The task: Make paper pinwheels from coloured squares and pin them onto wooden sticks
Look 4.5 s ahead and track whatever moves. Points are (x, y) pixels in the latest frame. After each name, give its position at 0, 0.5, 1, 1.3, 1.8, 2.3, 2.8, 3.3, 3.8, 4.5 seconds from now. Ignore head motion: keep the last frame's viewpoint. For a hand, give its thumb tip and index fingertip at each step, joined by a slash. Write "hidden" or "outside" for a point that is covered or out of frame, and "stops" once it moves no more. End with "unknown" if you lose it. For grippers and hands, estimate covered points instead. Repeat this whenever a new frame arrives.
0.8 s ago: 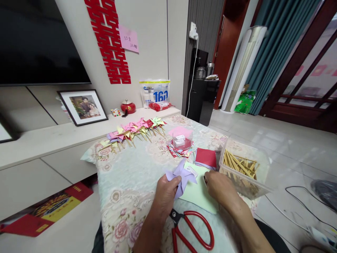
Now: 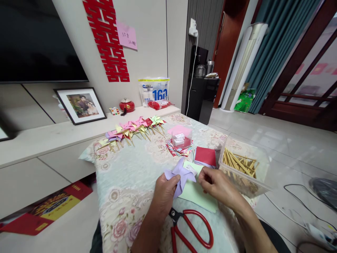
small metal pin: (197, 177) (193, 178) (185, 181) (184, 179) (184, 177) (185, 178) hidden hidden hidden hidden
left hand: (183, 175)/(181, 172) (182, 175)/(179, 174) (184, 177)/(180, 178) stops
right hand: (202, 180)/(203, 184) (195, 177)/(194, 180) (189, 179)/(188, 184) (187, 179)/(185, 183) (188, 176)/(187, 180) (188, 174)/(188, 180) (187, 176)/(189, 181) (188, 177)/(190, 182) (188, 178)/(191, 183) (187, 177)/(189, 177)

